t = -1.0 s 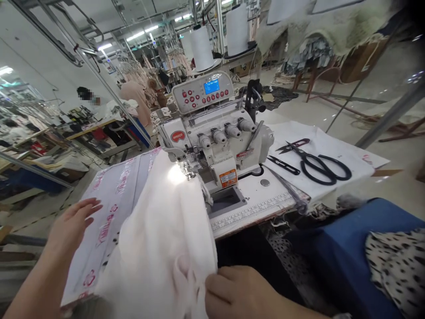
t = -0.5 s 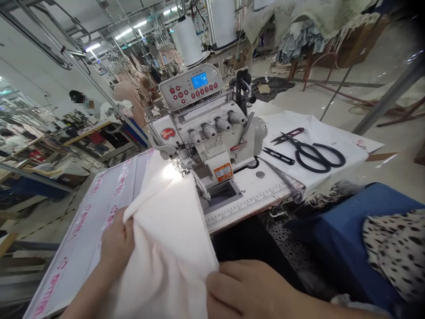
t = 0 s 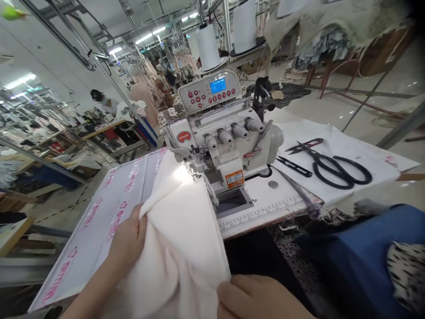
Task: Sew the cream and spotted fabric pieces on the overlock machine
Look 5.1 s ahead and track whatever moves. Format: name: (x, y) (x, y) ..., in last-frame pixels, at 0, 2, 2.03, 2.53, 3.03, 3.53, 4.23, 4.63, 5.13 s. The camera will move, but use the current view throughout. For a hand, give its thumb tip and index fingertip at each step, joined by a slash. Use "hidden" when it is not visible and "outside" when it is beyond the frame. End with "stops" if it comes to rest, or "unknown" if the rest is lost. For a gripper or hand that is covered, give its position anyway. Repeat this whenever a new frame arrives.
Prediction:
cream and spotted fabric piece: (179, 244) (175, 231) (175, 231) (162, 217) (157, 211) (157, 202) (172, 219) (168, 219) (161, 209)
left hand: (144, 214)/(147, 209) (153, 218)/(152, 216) (152, 218)/(150, 216) (136, 194)/(137, 194) (139, 180)/(138, 172) (164, 231)/(173, 221) (174, 199)/(184, 198) (188, 183)/(179, 184) (192, 203)/(197, 201)
right hand: (220, 303)/(230, 317) (221, 237)/(216, 246) (222, 234)/(215, 244) (214, 205)/(203, 214) (209, 190)/(197, 191) (183, 235)/(181, 225) (188, 229)/(184, 227) (189, 244)/(189, 247) (207, 219)/(216, 231)

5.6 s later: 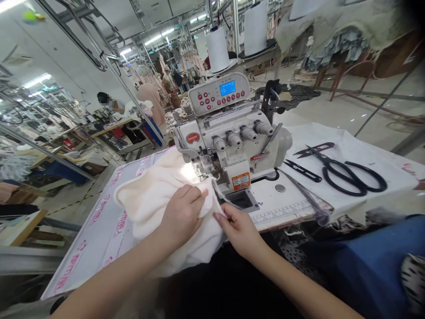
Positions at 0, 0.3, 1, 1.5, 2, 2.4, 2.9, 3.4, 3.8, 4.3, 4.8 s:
cream and spotted fabric piece: (166, 208) (164, 204) (166, 217) (172, 221) (184, 225) (179, 218) (176, 215) (173, 222) (168, 242) (174, 257) (172, 267)
left hand: (203, 204)/(209, 196) (204, 209)/(210, 196) (118, 243)/(126, 223) (206, 254)/(208, 260) (192, 198)/(195, 187) (192, 184)/(193, 182) (176, 197)/(183, 191) (170, 287)/(180, 276) outside outside outside
right hand: (217, 216)/(221, 225) (215, 225)/(225, 236) (215, 234)/(209, 231) (212, 241)/(222, 259) (221, 242)/(229, 256) (214, 217)/(227, 229) (194, 271)/(195, 276) (214, 277)/(215, 289) outside/(197, 314) outside outside

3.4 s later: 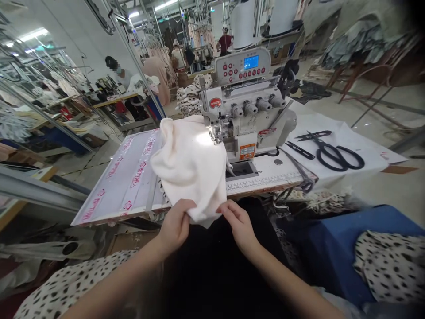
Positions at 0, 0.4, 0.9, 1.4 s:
cream and spotted fabric piece: (191, 168) (190, 177) (196, 183) (197, 185)
left hand: (187, 210)/(195, 203) (197, 226)/(205, 219) (210, 247)/(222, 242) (210, 259)/(222, 259)
right hand: (221, 207)/(220, 216) (208, 233)/(206, 227) (218, 260)/(217, 258) (227, 260)/(229, 272)

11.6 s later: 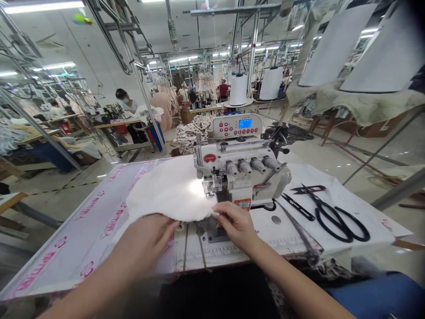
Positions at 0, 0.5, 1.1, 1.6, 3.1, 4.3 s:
cream and spotted fabric piece: (166, 195) (163, 196) (156, 196) (140, 217) outside outside
left hand: (181, 223)/(179, 227) (198, 217)/(208, 212) (197, 176)/(201, 177) (129, 164)/(136, 164) unknown
right hand: (218, 215)/(214, 214) (217, 219)/(213, 223) (233, 228)/(227, 221) (216, 240)/(209, 233) unknown

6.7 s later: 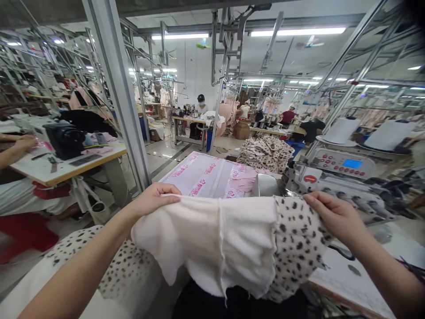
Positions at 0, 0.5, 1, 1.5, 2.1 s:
cream and spotted fabric piece: (232, 244) (231, 242) (229, 246) (237, 243) (198, 201)
left hand: (180, 197)/(181, 200) (225, 209)/(221, 208) (222, 211)/(224, 213) (199, 196)/(195, 198) (149, 228)/(161, 224)
right hand: (304, 198)/(305, 207) (289, 221)/(287, 223) (291, 241)/(288, 242) (284, 226)/(288, 234) (257, 234)/(250, 235)

